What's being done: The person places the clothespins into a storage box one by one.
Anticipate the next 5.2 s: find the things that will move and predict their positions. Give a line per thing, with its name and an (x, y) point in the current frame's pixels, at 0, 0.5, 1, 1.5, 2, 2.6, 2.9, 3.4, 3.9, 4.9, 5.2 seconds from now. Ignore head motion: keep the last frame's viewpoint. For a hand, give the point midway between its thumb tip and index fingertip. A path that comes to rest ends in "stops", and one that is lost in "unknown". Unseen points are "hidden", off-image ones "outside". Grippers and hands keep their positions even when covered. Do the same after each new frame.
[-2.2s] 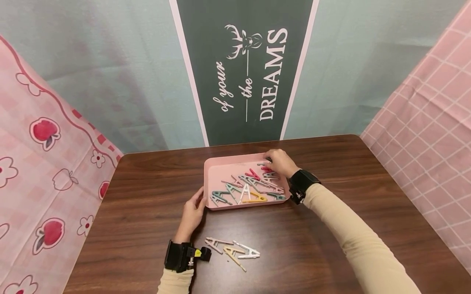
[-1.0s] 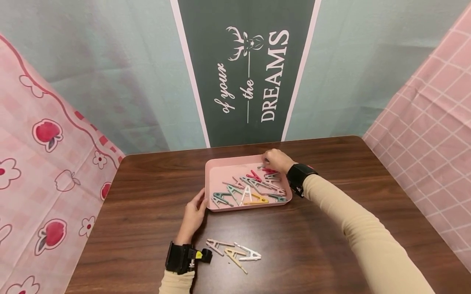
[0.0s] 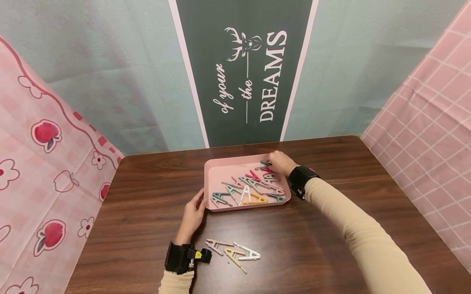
right hand: (272, 167) (268, 169) (265, 177) (263, 191) (260, 202) (251, 220) (245, 233) (238, 253) (238, 262) (238, 265) (236, 269)

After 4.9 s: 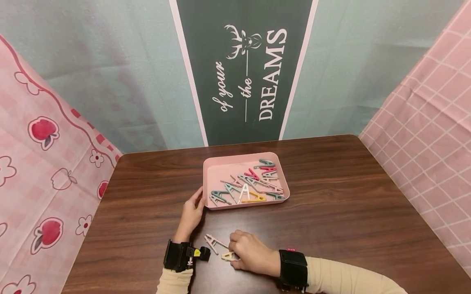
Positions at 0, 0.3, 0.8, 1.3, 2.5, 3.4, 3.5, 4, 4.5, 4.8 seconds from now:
pale yellow clothespin: (231, 256) (229, 261) (228, 255) (233, 243) (246, 199) (251, 174) (251, 172) (253, 162) stops
right hand: (237, 263) (235, 267) (234, 260) (238, 248) (250, 202) (255, 177) (256, 175) (258, 165) stops

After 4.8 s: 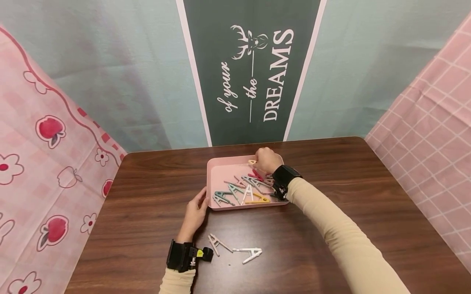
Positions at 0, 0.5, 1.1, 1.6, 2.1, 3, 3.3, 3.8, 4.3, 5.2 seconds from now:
right hand: (259, 167) (259, 168) (259, 168) (259, 169) (261, 170) (244, 193) (241, 204) (236, 217) (228, 232) (218, 245)

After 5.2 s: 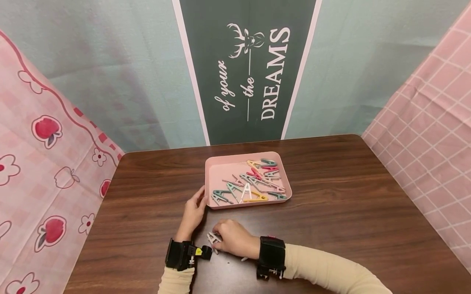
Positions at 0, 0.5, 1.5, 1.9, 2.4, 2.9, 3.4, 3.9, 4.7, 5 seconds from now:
pale pink clothespin: (214, 239) (213, 239) (219, 235) (221, 235) (220, 232) (222, 224) (223, 212) (225, 201) (224, 184) (224, 177)
right hand: (216, 243) (216, 244) (226, 243) (229, 245) (228, 241) (230, 231) (230, 218) (231, 208) (231, 189) (229, 183)

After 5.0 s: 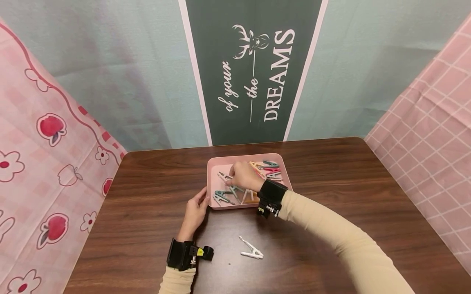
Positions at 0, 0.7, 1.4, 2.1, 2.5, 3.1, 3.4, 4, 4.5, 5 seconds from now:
pale pink clothespin: (226, 178) (226, 172) (224, 171) (223, 170) (222, 170) (222, 169) (222, 170) stops
right hand: (231, 184) (232, 176) (230, 173) (229, 171) (229, 170) (228, 170) (229, 171) (231, 178) (229, 187) (229, 195)

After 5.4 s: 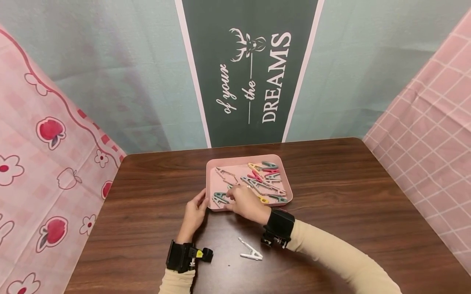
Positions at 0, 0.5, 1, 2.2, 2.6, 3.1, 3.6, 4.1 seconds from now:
white clothespin: (252, 252) (252, 252) (252, 252) (251, 251) (251, 251) (250, 250) (249, 241) (250, 226)
right hand: (229, 203) (232, 218) (241, 234) (252, 259) (253, 259) (253, 256) (255, 247) (255, 230)

